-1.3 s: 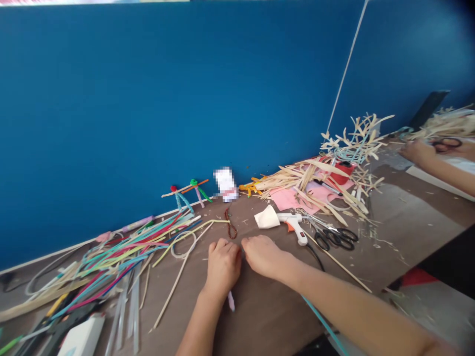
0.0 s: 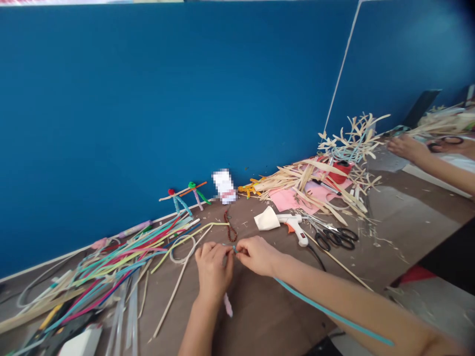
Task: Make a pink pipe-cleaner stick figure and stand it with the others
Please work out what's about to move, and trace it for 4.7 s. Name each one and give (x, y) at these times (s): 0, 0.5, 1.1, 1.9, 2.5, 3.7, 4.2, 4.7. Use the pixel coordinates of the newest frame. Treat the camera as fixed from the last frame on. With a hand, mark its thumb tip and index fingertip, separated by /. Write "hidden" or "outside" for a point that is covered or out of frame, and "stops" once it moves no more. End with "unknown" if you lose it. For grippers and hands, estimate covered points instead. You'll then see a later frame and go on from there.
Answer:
pink pipe-cleaner stick figure: (227, 302) (233, 302) (225, 305) (226, 296) (221, 257) (227, 248) (216, 248) (219, 249)
light blue pipe cleaner: (310, 302) (311, 306) (301, 285) (289, 305) (286, 304) (294, 288) (274, 292) (276, 291)
left hand: (232, 251)/(233, 252) (239, 252)/(241, 256) (242, 258)/(244, 260) (233, 250)/(233, 249) (230, 250)/(232, 249) (234, 255)/(238, 255) (226, 252)/(229, 250) (226, 255)/(232, 251)
right hand: (239, 254)/(238, 257) (248, 259)/(246, 259) (245, 249)/(244, 250) (239, 252)/(235, 250) (239, 249)/(237, 251) (241, 247)/(240, 248) (234, 258)/(233, 258) (238, 255)/(237, 259)

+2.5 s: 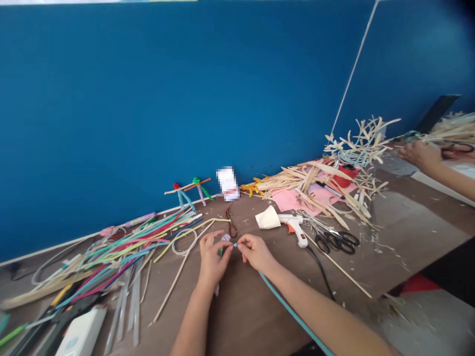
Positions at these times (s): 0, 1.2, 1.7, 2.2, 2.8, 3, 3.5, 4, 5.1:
pink pipe-cleaner stick figure: (221, 251) (227, 243) (217, 242) (219, 243) (223, 243) (228, 246) (218, 245) (225, 247) (217, 247)
light blue pipe cleaner: (282, 301) (291, 286) (271, 288) (273, 288) (276, 285) (277, 280) (266, 288) (279, 286) (279, 294)
left hand: (229, 245)/(232, 245) (233, 250)/(237, 250) (226, 247)/(229, 245) (226, 250)/(231, 246) (230, 252)/(234, 254) (232, 257)/(236, 260) (226, 251)/(230, 250) (232, 257)/(235, 261) (227, 253)/(231, 253)
right hand: (239, 245)/(237, 247) (240, 243)/(240, 244) (233, 253)/(233, 253) (237, 250)/(236, 254) (240, 250)/(242, 254) (239, 250)/(242, 251) (234, 260)/(234, 263) (239, 253)/(242, 258) (237, 256)/(236, 259)

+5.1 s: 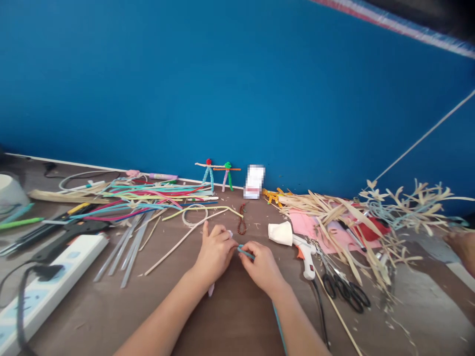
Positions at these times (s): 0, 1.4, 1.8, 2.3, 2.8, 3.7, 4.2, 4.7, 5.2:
pink pipe-cleaner stick figure: (229, 235) (225, 282) (222, 286) (224, 275) (229, 278) (238, 255) (231, 248) (234, 250) (235, 246)
light blue pipe cleaner: (277, 314) (271, 302) (274, 308) (279, 308) (272, 306) (270, 294) (261, 294) (264, 296) (262, 300)
left hand: (236, 246)/(239, 248) (235, 246)/(238, 249) (235, 248)/(237, 254) (241, 255)/(242, 259) (235, 248)/(241, 237) (243, 244)/(246, 243) (239, 243)/(236, 242) (239, 241)/(240, 239) (239, 241)/(239, 237)
right hand: (244, 254)/(242, 256) (237, 255)/(240, 255) (243, 256)/(243, 259) (246, 252)/(246, 251) (242, 247)/(242, 255) (255, 238)/(251, 243) (247, 239)/(245, 251) (251, 237)/(249, 249) (250, 238)/(246, 246)

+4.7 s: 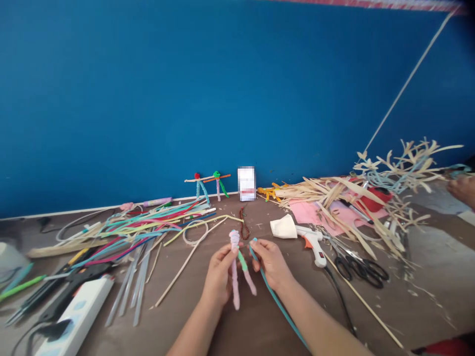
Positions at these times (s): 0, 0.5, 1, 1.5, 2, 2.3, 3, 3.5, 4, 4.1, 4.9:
pink pipe-cleaner stick figure: (237, 259) (237, 255) (231, 255) (230, 256) (231, 269) (230, 259) (232, 264) (230, 259) (229, 259) (230, 262) (241, 269)
light blue pipe cleaner: (275, 299) (274, 303) (280, 305) (290, 253) (254, 270) (251, 249) (261, 253) (249, 250) (258, 254) (261, 252) (277, 287)
left hand: (239, 249)/(241, 246) (239, 249)/(240, 244) (240, 249)/(236, 249) (239, 251)/(236, 254) (243, 266)/(239, 266) (240, 253)/(235, 252) (243, 260)/(241, 259) (240, 254)/(236, 253) (241, 255)/(236, 259) (244, 259)/(239, 261) (246, 264)/(248, 265)
right hand: (251, 242)/(252, 253) (251, 242)/(249, 252) (243, 252)/(243, 257) (251, 258)/(247, 257) (248, 259)/(246, 261) (245, 255)/(244, 264) (253, 255)/(249, 255) (245, 257)/(243, 267) (252, 255)/(248, 257) (252, 254)/(248, 254) (252, 258)/(253, 257)

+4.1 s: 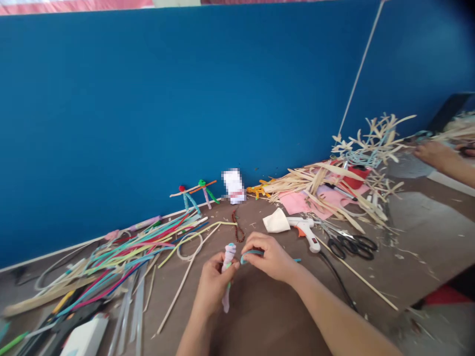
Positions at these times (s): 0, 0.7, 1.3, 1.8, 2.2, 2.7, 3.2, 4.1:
pink pipe-cleaner stick figure: (227, 269) (237, 275) (226, 258) (231, 273) (229, 260) (232, 266) (229, 261) (214, 238)
light blue pipe cleaner: (255, 252) (275, 284) (239, 257) (253, 271) (241, 252) (249, 253) (240, 246) (223, 229)
left hand: (240, 263)/(236, 266) (241, 268)/(244, 268) (232, 258)/(233, 264) (237, 266)/(236, 271) (233, 257)/(235, 263) (237, 263)/(239, 266) (232, 251)/(234, 250) (218, 231)/(219, 228)
right hand: (247, 256)/(243, 257) (247, 260)/(249, 259) (241, 270)/(245, 277) (242, 261)/(244, 264) (239, 266)/(244, 279) (244, 254)/(243, 258) (239, 251)/(234, 253) (229, 237)/(222, 233)

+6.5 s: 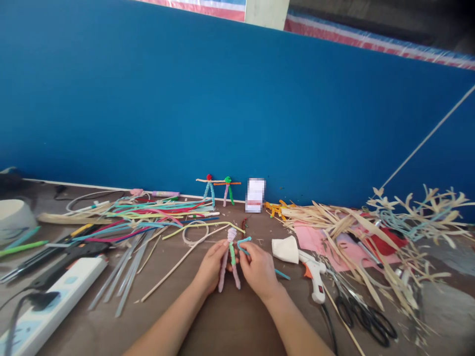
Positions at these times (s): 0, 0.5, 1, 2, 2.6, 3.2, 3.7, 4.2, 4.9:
light blue pipe cleaner: (241, 245) (243, 244) (247, 253) (241, 249) (247, 261) (254, 266) (239, 250) (249, 253) (253, 269)
left hand: (231, 242)/(236, 244) (236, 247)/(238, 246) (237, 253)/(238, 254) (235, 247)/(236, 247) (238, 256)/(239, 262) (237, 252)/(237, 252) (234, 246)/(233, 246) (240, 254)/(239, 255) (237, 252)/(237, 249)
right hand: (245, 253)/(237, 248) (245, 252)/(238, 252) (246, 255)/(242, 256) (241, 256)/(239, 259) (245, 253)/(246, 252) (241, 253)/(244, 257) (240, 257)/(236, 257) (245, 250)/(245, 255) (239, 257)/(239, 262)

